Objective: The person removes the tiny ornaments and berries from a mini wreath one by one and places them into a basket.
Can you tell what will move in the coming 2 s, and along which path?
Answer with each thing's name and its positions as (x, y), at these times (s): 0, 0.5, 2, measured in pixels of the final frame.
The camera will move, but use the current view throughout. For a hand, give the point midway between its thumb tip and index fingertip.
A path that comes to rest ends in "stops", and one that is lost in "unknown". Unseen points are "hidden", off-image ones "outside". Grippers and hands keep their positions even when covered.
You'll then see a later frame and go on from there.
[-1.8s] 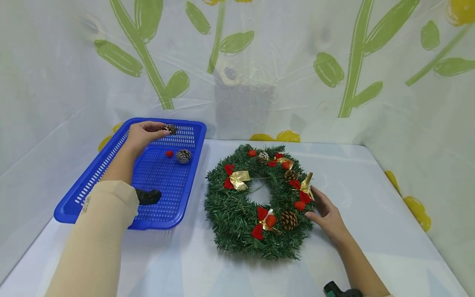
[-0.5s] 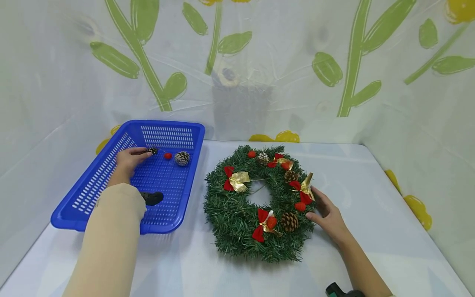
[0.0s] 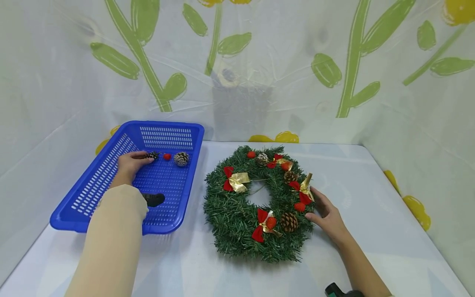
left hand: (146, 155) (143, 143) (185, 115)

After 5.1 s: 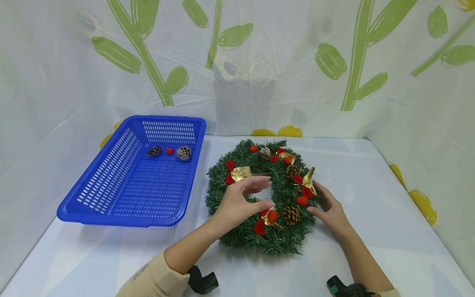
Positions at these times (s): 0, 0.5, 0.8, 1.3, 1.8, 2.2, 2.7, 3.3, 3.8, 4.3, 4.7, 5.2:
red berry ornament: (272, 216) (272, 216) (272, 216) (272, 216) (272, 216) (271, 217) (271, 217) (269, 213) (266, 211) (261, 203) (250, 193) (246, 186)
left hand: (270, 192) (276, 203) (276, 206) (276, 210) (278, 217) (278, 220) (277, 220) (275, 217) (272, 212) (266, 204) (255, 195) (251, 188)

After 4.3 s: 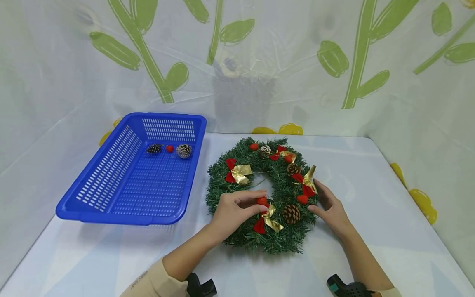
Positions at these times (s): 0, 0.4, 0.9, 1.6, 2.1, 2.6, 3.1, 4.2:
red berry ornament: (262, 201) (251, 191) (247, 184) (230, 164) (215, 143) (200, 136) (180, 126) (158, 141)
left hand: (266, 202) (256, 193) (251, 186) (233, 165) (217, 145) (201, 136) (181, 126) (158, 141)

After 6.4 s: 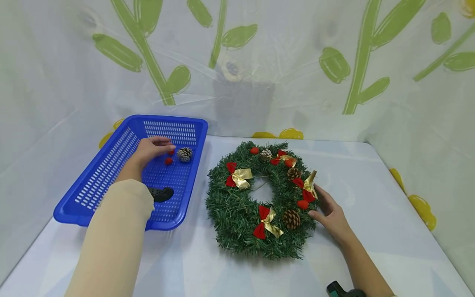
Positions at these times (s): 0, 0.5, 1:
left hand: (171, 143) (187, 130) (203, 120)

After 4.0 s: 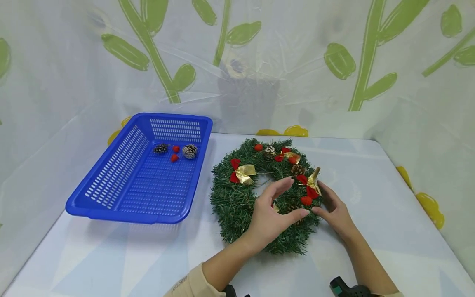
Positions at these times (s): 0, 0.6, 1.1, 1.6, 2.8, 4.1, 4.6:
large brown pine cone: (298, 219) (298, 219) (294, 215) (294, 213) (284, 190) (258, 154) (229, 140)
left hand: (299, 195) (308, 213) (304, 213) (305, 212) (294, 190) (263, 154) (232, 138)

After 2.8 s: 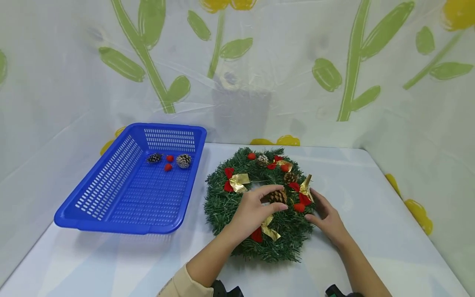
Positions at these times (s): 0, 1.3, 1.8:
large brown pine cone: (277, 197) (251, 162) (223, 149)
left hand: (287, 197) (256, 162) (225, 147)

